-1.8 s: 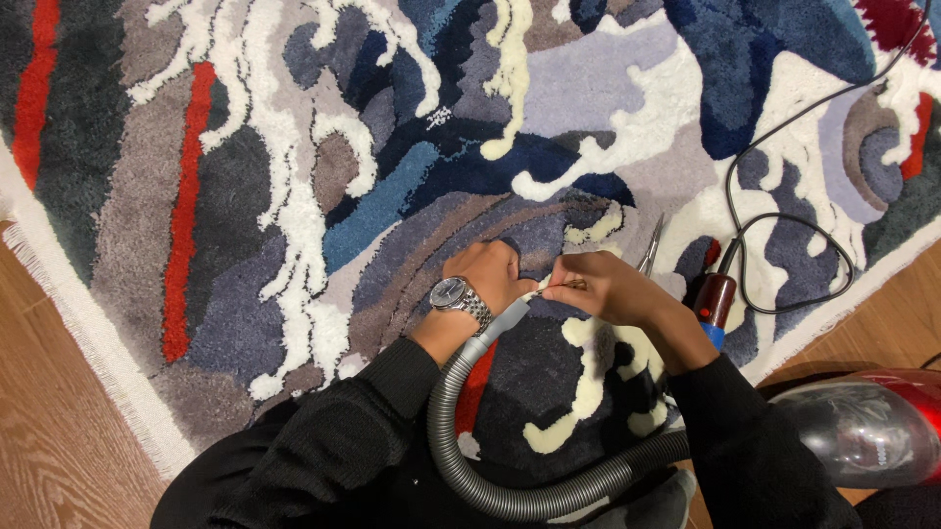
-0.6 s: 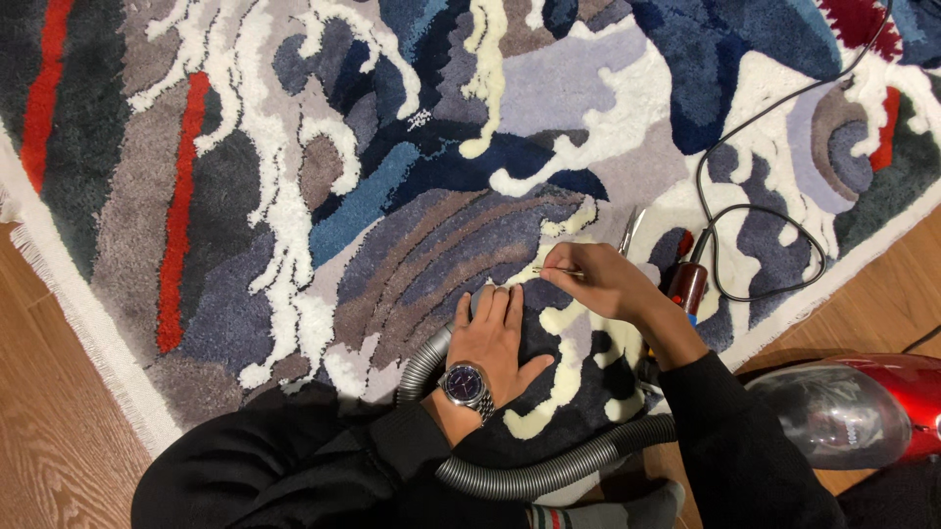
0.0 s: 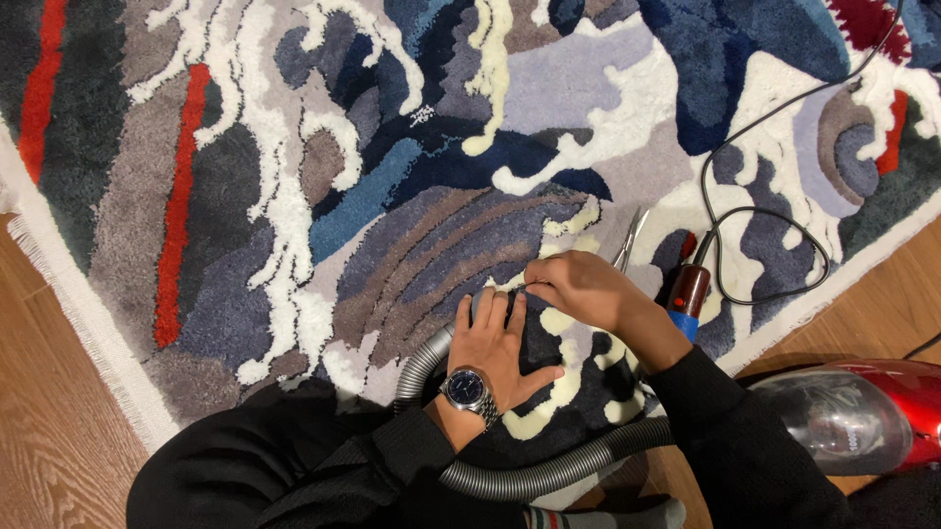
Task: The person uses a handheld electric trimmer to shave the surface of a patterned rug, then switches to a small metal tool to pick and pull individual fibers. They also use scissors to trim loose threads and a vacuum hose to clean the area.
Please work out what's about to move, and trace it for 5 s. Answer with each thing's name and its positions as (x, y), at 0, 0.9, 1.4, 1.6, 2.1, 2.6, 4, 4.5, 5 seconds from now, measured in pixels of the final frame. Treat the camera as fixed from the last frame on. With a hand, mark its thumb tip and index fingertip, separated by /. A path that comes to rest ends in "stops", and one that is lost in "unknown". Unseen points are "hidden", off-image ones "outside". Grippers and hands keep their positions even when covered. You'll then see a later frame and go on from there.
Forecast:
small metal pick tool: (526, 285) (522, 283) (529, 276) (532, 276) (541, 273) (583, 257) (544, 279) (539, 286) (573, 269)
left hand: (565, 378)/(520, 301) (566, 383)/(519, 301) (568, 380)/(521, 300) (567, 384)/(521, 302) (562, 376)/(523, 300) (488, 324)/(499, 282) (463, 314)/(462, 272) (475, 318)/(479, 280) (512, 309)/(518, 288)
right hand: (535, 284)/(536, 290) (523, 284)/(545, 290) (533, 285)/(543, 290) (530, 285)/(543, 291) (534, 281)/(535, 283) (564, 263)/(563, 254) (543, 281)/(536, 274) (533, 286)/(525, 280) (567, 269)/(564, 264)

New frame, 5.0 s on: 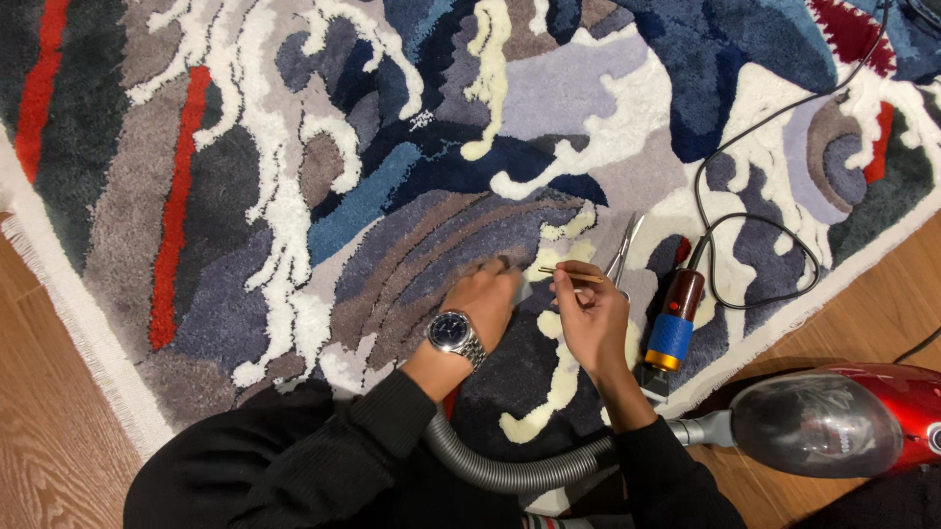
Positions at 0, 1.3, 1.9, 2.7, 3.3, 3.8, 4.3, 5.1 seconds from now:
small metal pick tool: (569, 273) (536, 290) (540, 290) (538, 291) (539, 285) (539, 273) (548, 270) (538, 269)
gray ribbed vacuum hose: (470, 466) (451, 476) stops
left hand: (509, 313)/(515, 292) (505, 293)/(494, 287) (502, 287)/(513, 289) stops
right hand: (564, 273)/(560, 268) (529, 292)/(524, 284) (530, 293)/(524, 287) (525, 294)/(517, 290) (524, 286)/(520, 283) (526, 280)/(523, 283) (535, 275)/(532, 271) (529, 279)/(526, 275)

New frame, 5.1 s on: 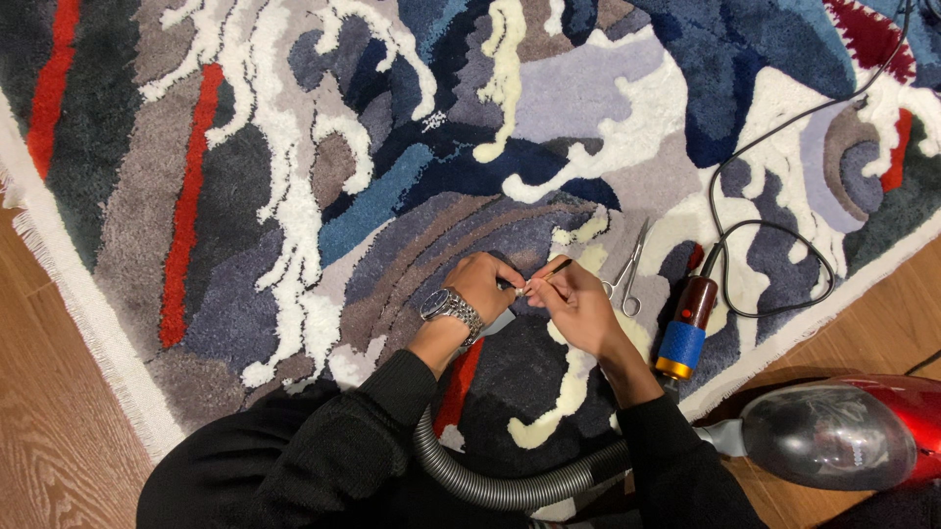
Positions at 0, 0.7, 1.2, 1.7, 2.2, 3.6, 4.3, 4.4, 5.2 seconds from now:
right hand: (539, 284)/(536, 280) (541, 280)/(537, 274) (534, 291)/(526, 283) (545, 298)/(545, 299) (542, 292)/(551, 297) (530, 295)/(548, 296) (533, 297)/(537, 293) (532, 297)/(535, 293) (526, 297)/(544, 295)

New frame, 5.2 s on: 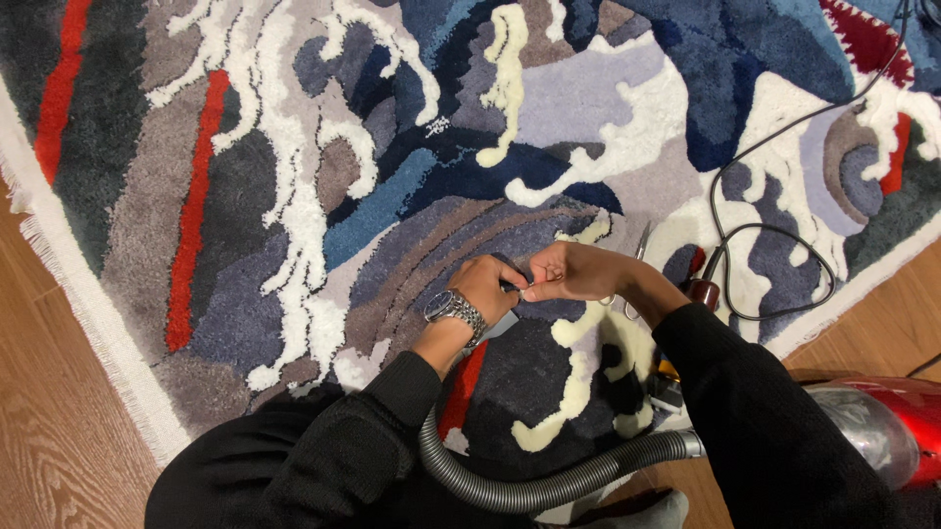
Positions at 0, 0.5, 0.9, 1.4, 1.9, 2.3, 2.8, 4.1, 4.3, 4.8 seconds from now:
small metal pick tool: (541, 282) (539, 282) (544, 280) (535, 283) (537, 284) (534, 282) (522, 290) (532, 283) (534, 282) (544, 271)
left hand: (517, 294)/(528, 287) (517, 294)/(528, 287) (516, 294)/(528, 287) (517, 294)/(528, 287) (518, 294)/(527, 287) (518, 295)/(526, 288) (517, 296)/(523, 288) (517, 295)/(525, 290) (518, 294)/(526, 289) (523, 303)/(507, 278)
right hand: (529, 298)/(547, 296) (537, 295)/(540, 287) (536, 301)/(544, 288) (535, 298)/(549, 290) (536, 293)/(541, 289) (534, 293)/(538, 292) (529, 297)/(538, 298) (533, 291)/(539, 297) (535, 292)/(540, 296) (561, 278)/(551, 276)

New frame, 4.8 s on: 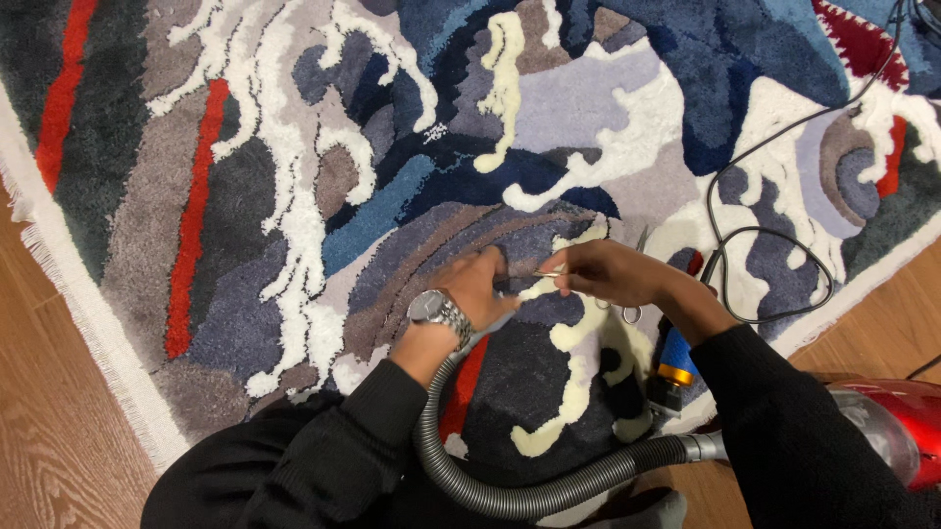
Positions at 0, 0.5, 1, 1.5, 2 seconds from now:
small metal pick tool: (541, 275) (598, 257) (595, 274) (579, 294) (550, 306)
gray ribbed vacuum hose: (460, 486) (481, 469) (469, 453) (470, 451) (455, 478)
left hand: (520, 307)/(504, 282) (523, 321)/(522, 296) (515, 314)/(519, 277) (510, 304)/(519, 259) (506, 297)/(483, 289)
right hand: (559, 281)/(548, 279) (590, 269)/(588, 255) (585, 268)/(578, 265) (564, 292)/(556, 296) (537, 310)/(534, 298)

